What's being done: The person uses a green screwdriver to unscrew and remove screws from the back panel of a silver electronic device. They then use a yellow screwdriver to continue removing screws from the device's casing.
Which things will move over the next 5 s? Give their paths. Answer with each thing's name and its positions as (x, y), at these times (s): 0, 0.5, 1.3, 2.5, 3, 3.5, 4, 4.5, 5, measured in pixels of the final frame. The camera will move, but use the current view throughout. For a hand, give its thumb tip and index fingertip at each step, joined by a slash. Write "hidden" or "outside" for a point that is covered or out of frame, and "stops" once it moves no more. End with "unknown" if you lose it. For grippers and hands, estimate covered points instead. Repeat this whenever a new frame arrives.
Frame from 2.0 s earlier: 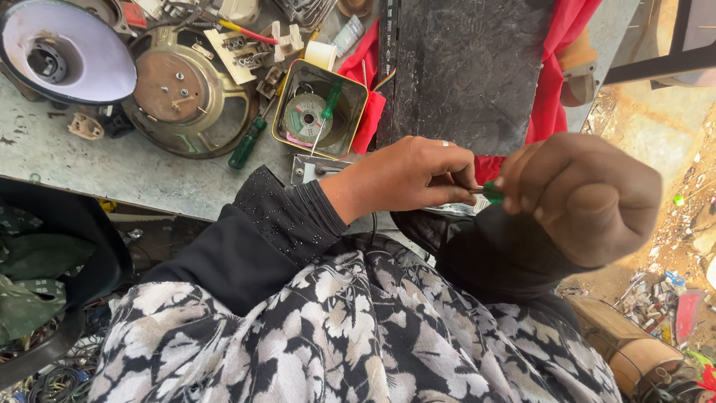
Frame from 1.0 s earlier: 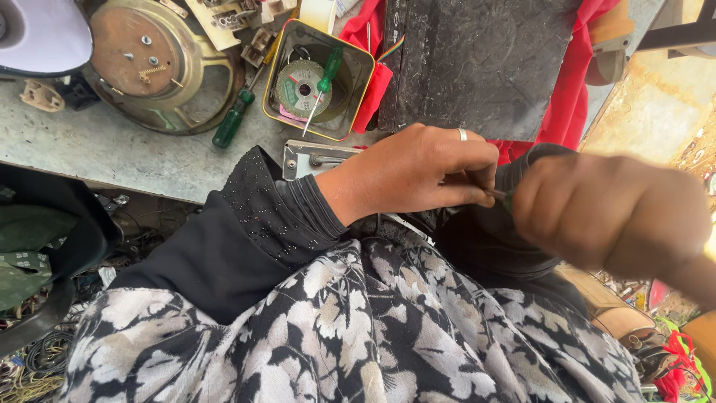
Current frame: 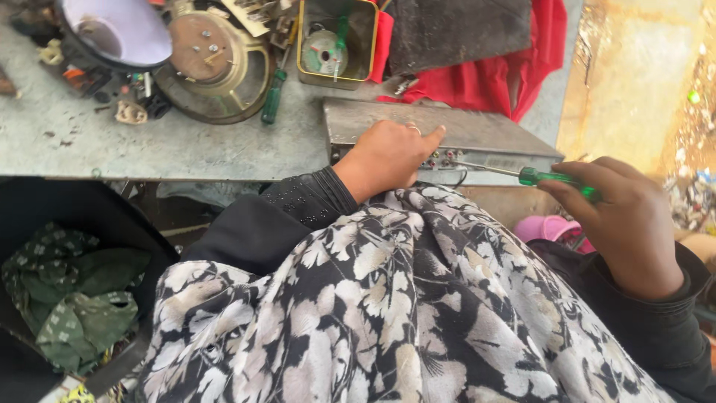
silver DVD player: (442, 137) (450, 116) (446, 111) (433, 100) (438, 86) (445, 83) (438, 77) (439, 88) (442, 79)
large green-handled screwdriver: (526, 176) (505, 217) (476, 211) (486, 189) (487, 186) (489, 192) (482, 182) (476, 183) (485, 197)
left hand: (408, 167)/(438, 129) (418, 169)/(435, 117) (406, 177)/(444, 119) (412, 180)/(447, 122) (408, 179)/(450, 122) (406, 179)/(452, 117) (407, 184)/(453, 118) (408, 176)/(451, 121) (412, 169)/(451, 108)
right hand: (548, 187)/(560, 170) (503, 238)/(514, 220) (478, 231)/(475, 197) (495, 197)/(473, 176) (483, 191)/(471, 175) (481, 199)/(474, 181) (481, 197)/(471, 178) (486, 222)/(475, 182) (466, 202)/(471, 178)

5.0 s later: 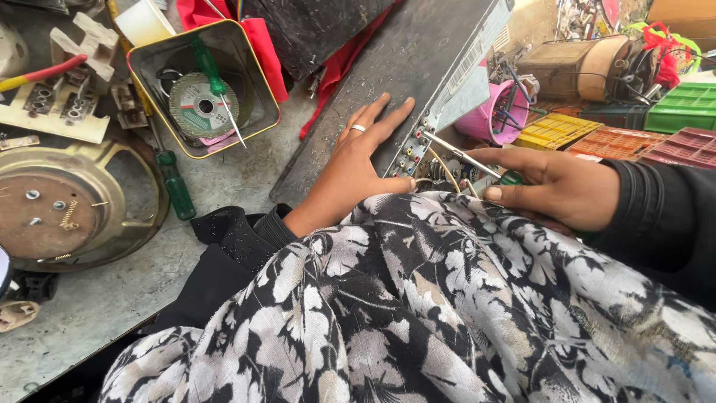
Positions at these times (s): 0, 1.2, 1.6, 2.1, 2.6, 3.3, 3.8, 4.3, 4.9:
silver DVD player: (397, 87) (391, 94) (433, 86) (425, 93) (421, 96) (415, 106) (400, 99) (369, 108) (372, 121)
large green-handled screwdriver: (500, 176) (444, 138) (493, 131) (488, 165) (483, 172) (504, 172) (479, 146) (475, 153) (500, 162)
left hand: (410, 192)/(411, 104) (401, 183)/(388, 97) (395, 205)/(366, 131) (401, 198)/(389, 180) (401, 197)/(390, 180) (402, 200)/(389, 169) (390, 201)/(376, 136) (387, 203)/(376, 139) (392, 207)/(386, 147)
right hand: (488, 195)/(466, 160) (506, 174)/(442, 127) (506, 152)/(487, 101) (524, 183)/(493, 160) (518, 189)/(489, 167) (531, 190)/(507, 173) (500, 155)/(472, 142) (498, 171)/(476, 143) (527, 179)/(511, 155)

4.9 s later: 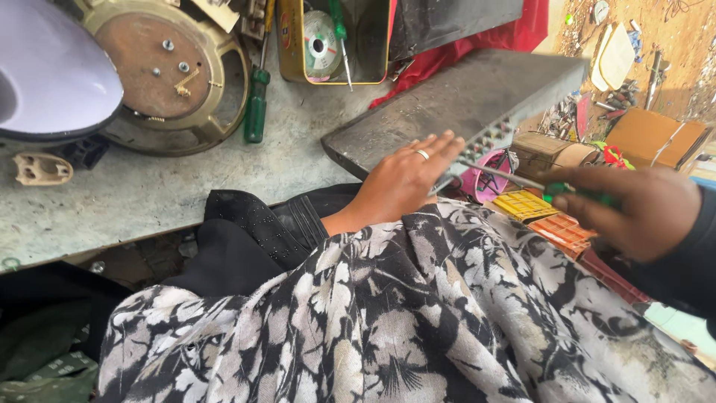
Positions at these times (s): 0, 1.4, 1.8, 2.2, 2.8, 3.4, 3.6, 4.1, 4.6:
silver DVD player: (453, 114) (473, 79) (509, 99) (550, 98) (518, 80) (526, 68) (527, 64) (538, 83) (531, 92)
large green-handled screwdriver: (546, 189) (516, 117) (549, 130) (640, 145) (573, 71) (544, 61) (543, 95) (519, 159) (526, 168)
left hand: (436, 198)/(458, 140) (432, 154)/(448, 90) (443, 167)/(466, 105) (468, 173)/(485, 138) (434, 172)/(397, 140) (432, 159)/(394, 129) (432, 152)/(394, 122) (440, 155)/(409, 117) (439, 165)/(409, 120)
right hand: (568, 209)/(556, 187) (614, 168)/(535, 121) (628, 154)/(539, 123) (642, 167)/(650, 127) (562, 98)/(573, 66) (541, 84)/(553, 54) (551, 123)/(551, 87) (545, 167)/(536, 155) (556, 181)/(544, 164)

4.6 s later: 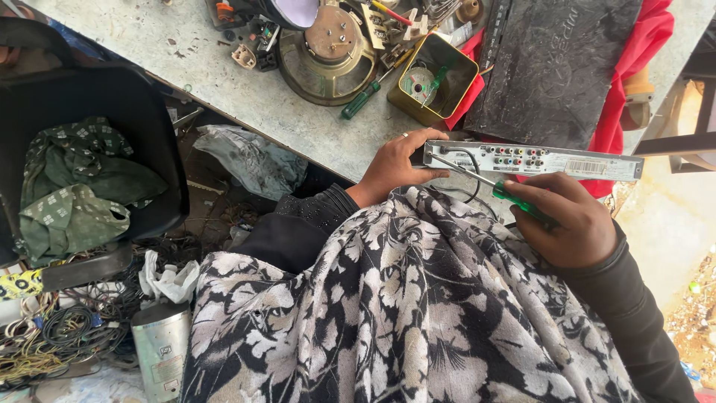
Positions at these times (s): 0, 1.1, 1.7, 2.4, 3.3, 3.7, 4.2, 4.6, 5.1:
silver DVD player: (531, 160) (559, 212) (634, 233) (647, 210) (640, 200) (635, 198) (637, 196) (641, 195) (633, 192)
large green-handled screwdriver: (496, 187) (638, 303) (614, 322) (586, 297) (552, 290) (573, 291) (575, 290) (594, 293) (602, 295)
left hand: (448, 178)/(445, 137) (609, 277)/(639, 209) (619, 277)/(645, 235) (663, 266)/(627, 207) (672, 240)/(623, 201) (669, 237)/(620, 201) (672, 234)/(622, 201) (677, 231)/(625, 201) (681, 239)/(622, 209)
right hand: (515, 214)/(507, 186) (663, 331)/(649, 287) (624, 341)/(606, 307) (603, 316)/(579, 287) (570, 311)/(547, 283) (590, 309)/(565, 281) (593, 310)/(565, 278) (608, 315)/(588, 281) (610, 313)/(581, 277)

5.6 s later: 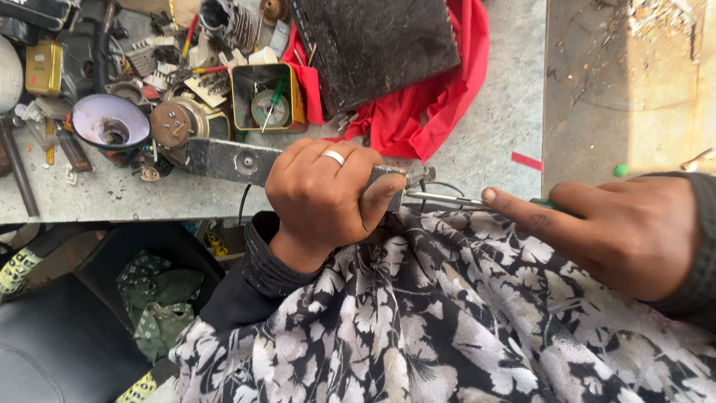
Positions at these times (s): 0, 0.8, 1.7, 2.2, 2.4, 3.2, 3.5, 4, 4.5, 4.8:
silver DVD player: (296, 174) (306, 172) (331, 204) (336, 194) (344, 217) (295, 250) (285, 247) (263, 243) (245, 233) (235, 234)
large green-handled screwdriver: (515, 206) (507, 207) (504, 179) (534, 183) (504, 256) (406, 337) (390, 345) (377, 345) (252, 338) (351, 336)
left hand: (404, 170)/(372, 161) (430, 197)/(369, 171) (374, 230)/(325, 125) (286, 209)/(248, 160) (302, 244)/(265, 207) (296, 290)/(279, 236) (289, 288)/(271, 234) (268, 291)/(269, 244) (252, 275)/(248, 231) (243, 285)/(240, 243)
right hand: (555, 240)/(498, 201) (518, 229)/(502, 183) (503, 189)/(502, 154) (532, 206)/(539, 159) (534, 266)/(520, 225) (440, 357)/(428, 296) (441, 365)/(423, 303) (437, 350)/(432, 311) (410, 383)/(374, 306) outside/(444, 340)

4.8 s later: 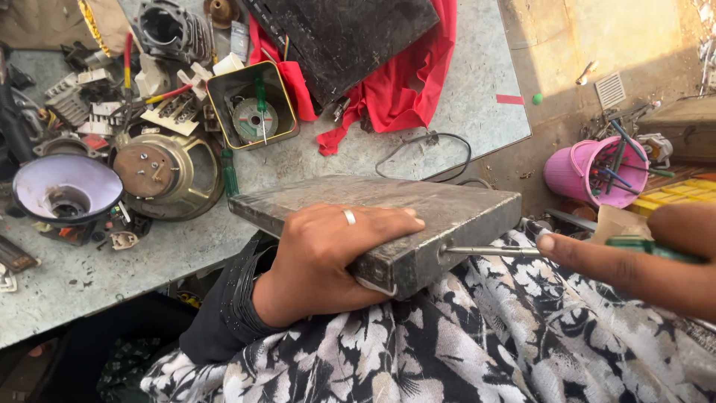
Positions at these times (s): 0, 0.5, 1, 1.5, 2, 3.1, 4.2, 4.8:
silver DVD player: (386, 218) (386, 229) (339, 268) outside outside (244, 328) (247, 309) (244, 316)
large green-handled screwdriver: (587, 251) (583, 68) (385, 113) (308, 72) hidden (257, 141) stops
thin green-handled screwdriver: (262, 109) (262, 109) (262, 109) (262, 109) (253, 107) (356, 305) (348, 301) (311, 338)
left hand: (409, 270)/(410, 220) (408, 285)/(398, 236) (341, 338)/(291, 312) outside outside (274, 372)/(226, 338) (279, 352)/(228, 312) (272, 355)/(240, 307)
right hand: (629, 294)/(561, 261) (578, 135)/(579, 87) (411, 123)/(391, 99) (336, 90)/(308, 70) (287, 88)/(265, 85) (430, 288)/(368, 272) (419, 272)/(351, 251) (401, 284)/(339, 278)

